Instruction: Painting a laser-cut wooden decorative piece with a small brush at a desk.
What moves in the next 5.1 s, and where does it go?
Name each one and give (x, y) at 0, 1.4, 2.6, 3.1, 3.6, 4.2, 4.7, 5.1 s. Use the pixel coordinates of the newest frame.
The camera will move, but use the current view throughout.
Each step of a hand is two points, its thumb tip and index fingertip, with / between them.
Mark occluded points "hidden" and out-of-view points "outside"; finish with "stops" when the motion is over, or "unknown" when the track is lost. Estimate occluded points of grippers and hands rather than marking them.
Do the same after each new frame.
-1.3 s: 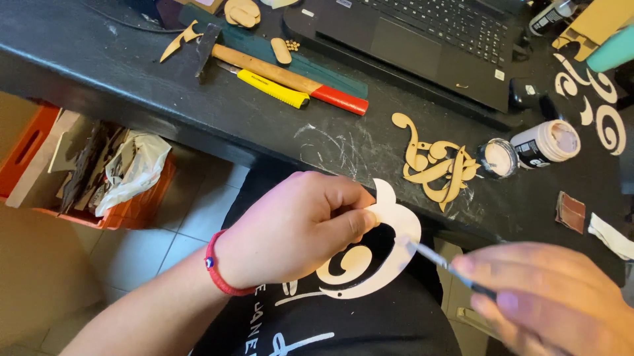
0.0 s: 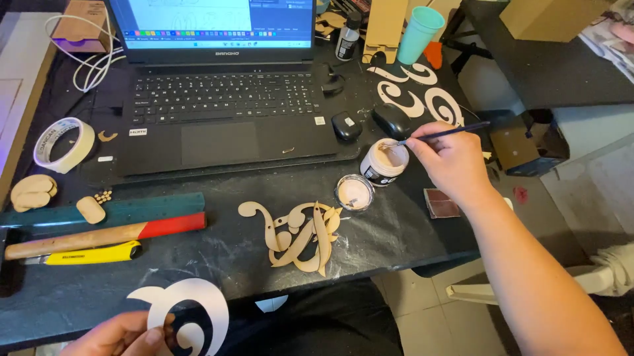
pale pink wooden letter Q: (188, 316) (258, 303) (232, 346) (229, 347) (230, 355) outside stops
small black-handled paintbrush: (436, 134) (382, 243) (370, 312) (372, 327) (372, 343) (391, 355) outside (395, 328)
left hand: (168, 337)/(173, 317) (231, 321)/(226, 346) outside outside outside outside outside outside
right hand: (408, 142)/(409, 141) (409, 249)/(409, 227) (365, 314)/(389, 309) (368, 324)/(393, 325) (366, 343)/(392, 339) outside outside (399, 329)/(422, 327)

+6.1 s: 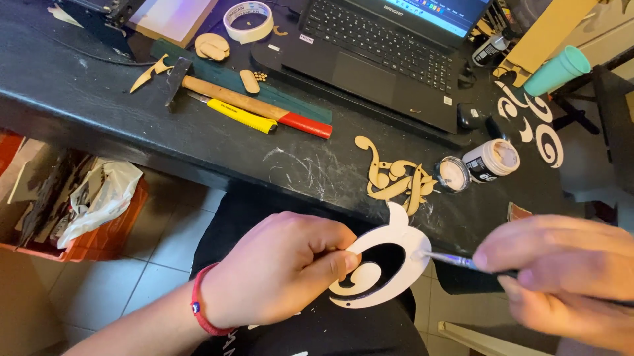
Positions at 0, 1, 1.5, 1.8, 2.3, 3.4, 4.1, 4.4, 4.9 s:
pale pink wooden letter Q: (384, 261) (382, 280) (382, 273) (381, 276) (382, 277) (379, 282) (377, 279) (374, 278) (371, 282)
small black-handled paintbrush: (515, 274) (507, 289) (516, 297) (497, 271) (497, 285) (509, 259) (515, 239) (513, 224) (506, 230)
left hand: (352, 254)/(339, 271) (355, 267)/(325, 284) (355, 262)/(328, 279) (355, 265)/(328, 282) (356, 267)/(326, 284) (355, 271)/(339, 287) (357, 270)/(327, 284) (352, 270)/(319, 285) (349, 275)/(322, 290)
right hand: (518, 295)/(536, 279) (506, 308)/(522, 294) (528, 320)/(537, 302) (497, 302)/(514, 288) (497, 300)/(510, 291) (500, 266)/(517, 244) (468, 235)/(501, 229) (483, 224)/(514, 212) (471, 231)/(500, 220)

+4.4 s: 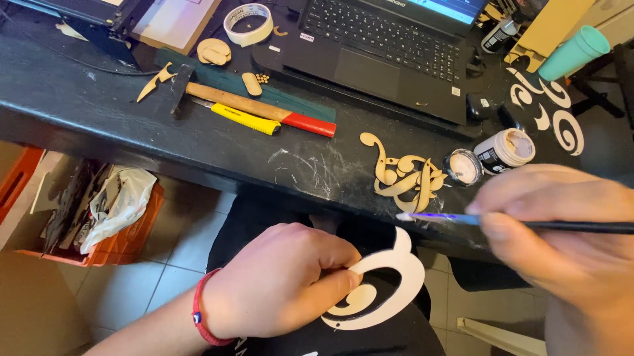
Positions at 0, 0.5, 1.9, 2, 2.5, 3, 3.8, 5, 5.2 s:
pale pink wooden letter Q: (378, 283) (375, 287) (376, 283) (375, 284) (374, 287) (370, 282) (367, 281) (364, 281) (362, 277)
small black-handled paintbrush: (520, 224) (513, 232) (512, 238) (517, 241) (510, 233) (493, 304) (512, 300) (497, 282) (486, 258)
left hand: (355, 275)/(322, 290) (352, 280)/(326, 295) (354, 274)/(333, 294) (353, 273)/(332, 293) (349, 276)/(337, 294) (344, 270)/(336, 290) (344, 269)/(338, 288) stops
right hand: (489, 225)/(521, 212) (476, 233)/(506, 221) (474, 239)/(503, 225) (501, 245)/(530, 228) (492, 239)/(522, 224) (488, 314)/(494, 302) (515, 301)/(524, 285) (486, 280)/(486, 261) (447, 264)/(466, 249)

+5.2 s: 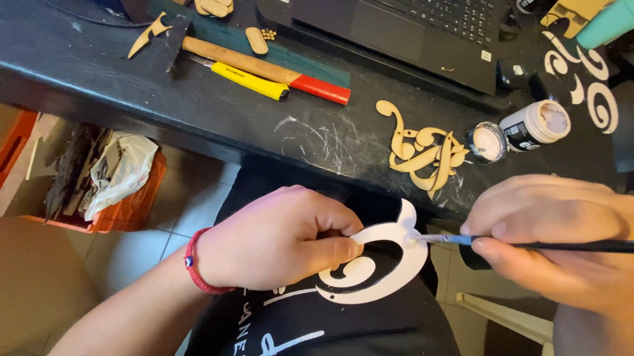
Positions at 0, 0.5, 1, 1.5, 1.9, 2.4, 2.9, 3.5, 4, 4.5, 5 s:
pale pink wooden letter Q: (376, 258) (375, 245) (374, 245) (370, 235) (373, 238) (372, 238) (368, 235) (368, 237) (367, 255) stops
small black-handled paintbrush: (523, 244) (514, 286) (510, 294) (454, 303) (482, 302) (490, 303) (508, 288) (521, 261) (516, 247) (507, 252) (501, 252)
left hand: (351, 248)/(345, 267) (352, 233)/(344, 250) (354, 233)/(342, 250) (353, 224)/(337, 244) (354, 229)/(331, 248) (352, 229)/(328, 247) (351, 226)/(324, 247) (350, 227)/(334, 247) (339, 237)/(325, 258) (339, 243)/(326, 263) (344, 246)/(324, 264)
right hand: (475, 249)/(500, 233) (473, 288)/(488, 273) (468, 291)/(481, 290) (434, 314)/(442, 298) (450, 296)/(471, 299) (453, 292)/(481, 287) (481, 282)/(487, 283) (498, 262)/(518, 269) (487, 246)/(516, 239) (475, 255)/(503, 251) (463, 250)/(490, 241)

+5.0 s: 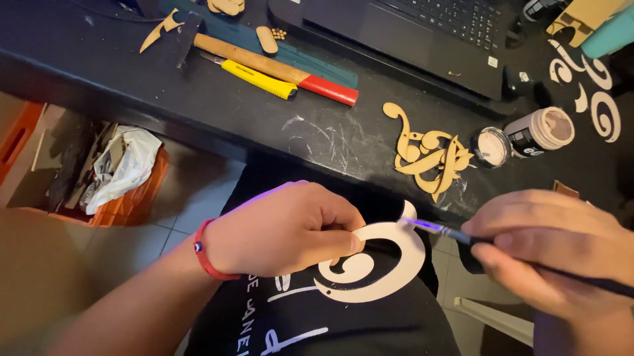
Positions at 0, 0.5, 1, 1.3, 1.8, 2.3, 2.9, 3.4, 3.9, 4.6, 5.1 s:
pale pink wooden letter Q: (374, 257) (338, 171) (339, 149) (331, 154) (340, 144) (340, 144) (340, 144) (326, 160) (320, 164) (321, 191) (331, 223)
small black-handled paintbrush: (510, 254) outside outside (633, 135) outside (516, 172) (404, 118) (396, 133) (409, 146) (449, 215) (477, 223)
left hand: (352, 244)/(333, 261) (343, 158)/(331, 164) (348, 128)/(341, 133) (328, 136)/(348, 137) (252, 194)/(253, 189) (305, 175)/(306, 180) (313, 182)/(311, 177) (309, 180)/(316, 183) (304, 187)/(320, 177) (288, 221)/(316, 210) (289, 254)/(324, 238)
right hand: (472, 252)/(500, 243) outside (617, 128)/(620, 129) (592, 124)/(594, 127) outside (550, 181)/(531, 174) (413, 111)/(411, 120) (403, 125)/(396, 125) (416, 140)/(407, 141) (459, 218)/(475, 206) (489, 224)/(508, 211)

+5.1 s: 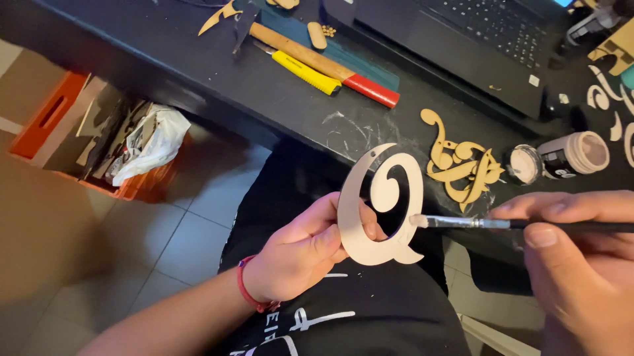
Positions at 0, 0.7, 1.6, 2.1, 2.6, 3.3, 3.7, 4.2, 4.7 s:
pale pink wooden letter Q: (380, 207) (393, 218) (398, 217) (401, 217) (403, 220) (399, 225) (396, 217) (398, 218) (397, 228)
small black-handled paintbrush: (525, 224) (541, 279) (528, 301) (517, 311) (521, 317) (537, 294) (517, 331) (526, 326) (559, 300)
left hand: (338, 230)/(369, 222) (346, 246)/(376, 235) (355, 247)/(385, 239) (358, 254)/(388, 242) (360, 251)/(388, 242) (352, 252)/(383, 244) (359, 241)/(382, 234) (354, 241)/(380, 238) (349, 240)/(378, 232)
right hand: (539, 226)/(560, 215) (579, 302)/(600, 289) (548, 311)/(578, 313) (530, 315)/(561, 323) (517, 320)/(549, 324) (534, 303)/(572, 303) (518, 343)/(539, 341) (527, 347)/(514, 301) (592, 314)/outside

